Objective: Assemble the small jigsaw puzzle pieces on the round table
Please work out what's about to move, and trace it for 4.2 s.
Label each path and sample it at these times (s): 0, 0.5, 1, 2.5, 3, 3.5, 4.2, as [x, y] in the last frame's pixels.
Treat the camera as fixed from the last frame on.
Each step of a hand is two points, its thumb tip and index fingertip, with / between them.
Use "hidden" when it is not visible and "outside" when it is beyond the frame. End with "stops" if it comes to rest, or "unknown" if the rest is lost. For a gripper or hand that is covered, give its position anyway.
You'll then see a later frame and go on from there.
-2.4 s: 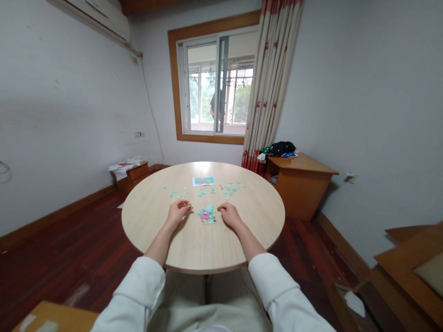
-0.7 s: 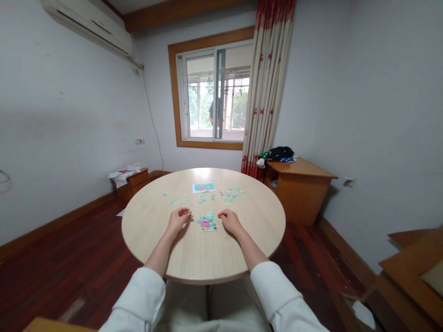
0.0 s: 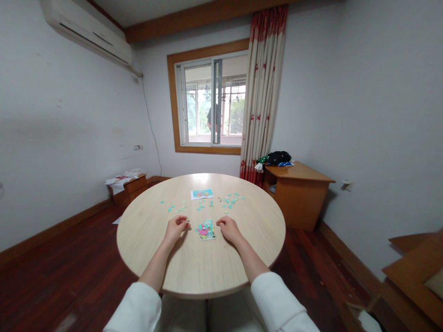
small pale puzzle piece: [188, 221] [188, 222] [190, 220] [186, 219] [192, 220] [199, 224] [201, 226]
left hand: [190, 221]/[187, 219] [191, 221]/[187, 220] [194, 220]/[190, 220] [186, 214]/[186, 218] [191, 217]/[192, 219] [201, 221]/[199, 224] [202, 225]/[201, 227]

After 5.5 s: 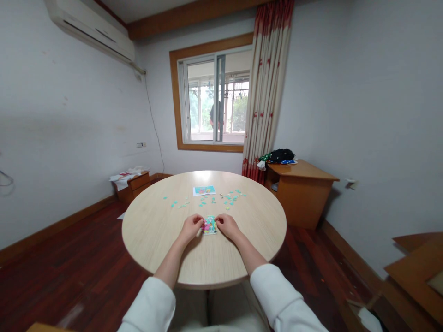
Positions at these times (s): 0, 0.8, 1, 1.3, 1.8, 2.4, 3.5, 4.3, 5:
left hand: [204, 221]/[204, 222] [186, 212]/[186, 213] [186, 212]/[184, 214] stops
right hand: [218, 222]/[214, 222] [237, 206]/[238, 206] [238, 206]/[238, 206] [236, 207]/[236, 207] [224, 214]/[224, 211] [225, 215]/[226, 214] [224, 214]/[223, 214] [231, 211]/[225, 207] [229, 209]/[227, 207]

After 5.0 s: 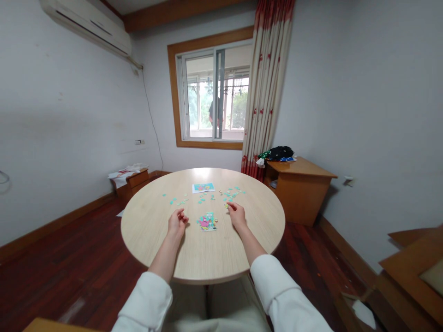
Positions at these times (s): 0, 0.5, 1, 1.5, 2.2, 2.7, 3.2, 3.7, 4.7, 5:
small light green puzzle piece: [226, 205] [220, 214] [218, 216] [218, 215] [218, 215] [217, 216] [218, 215] [218, 216] [221, 211] [221, 211]
right hand: [228, 206]/[226, 204] [222, 213]/[219, 213] [221, 218]/[217, 218] [220, 217]/[217, 217] [219, 217]/[217, 217] [219, 218]/[217, 216] [219, 218]/[217, 217] [220, 219]/[217, 217] [223, 212]/[220, 212] [223, 212]/[220, 212]

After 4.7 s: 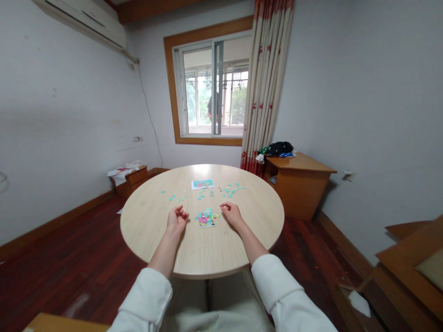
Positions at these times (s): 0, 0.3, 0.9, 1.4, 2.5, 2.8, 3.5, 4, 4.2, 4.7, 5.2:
partly assembled jigsaw puzzle: [206, 219] [206, 219] [206, 219] [206, 219] [206, 218] [206, 218] [198, 215] stops
small yellow puzzle piece: [215, 217] [215, 217] [215, 217] [215, 217] [215, 217] [215, 217] [206, 214] stops
left hand: [182, 207]/[180, 208] [182, 208]/[180, 208] [182, 207]/[180, 208] [195, 207]/[193, 208] [206, 217]/[210, 217] [214, 228]/[215, 219] [202, 221]/[206, 218] [201, 217]/[201, 214] [202, 217]/[201, 213] [203, 217]/[204, 217] [203, 217]/[205, 216]

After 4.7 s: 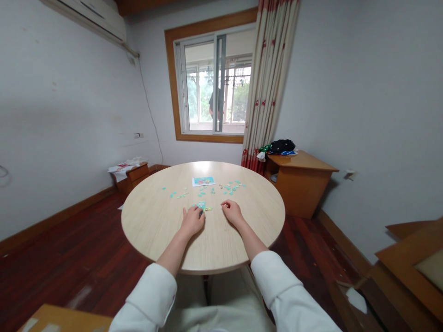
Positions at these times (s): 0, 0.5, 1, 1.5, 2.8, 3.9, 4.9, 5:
small multicolored puzzle piece: hidden hidden hidden [221, 193] [223, 199] [220, 208] [212, 211] [212, 211]
right hand: [224, 207]/[220, 207] [221, 207]/[217, 206] [217, 200]/[216, 195] [220, 192]/[223, 188] [222, 202]/[221, 200] [222, 205]/[221, 210] [213, 212]/[213, 215] [213, 212]/[213, 215]

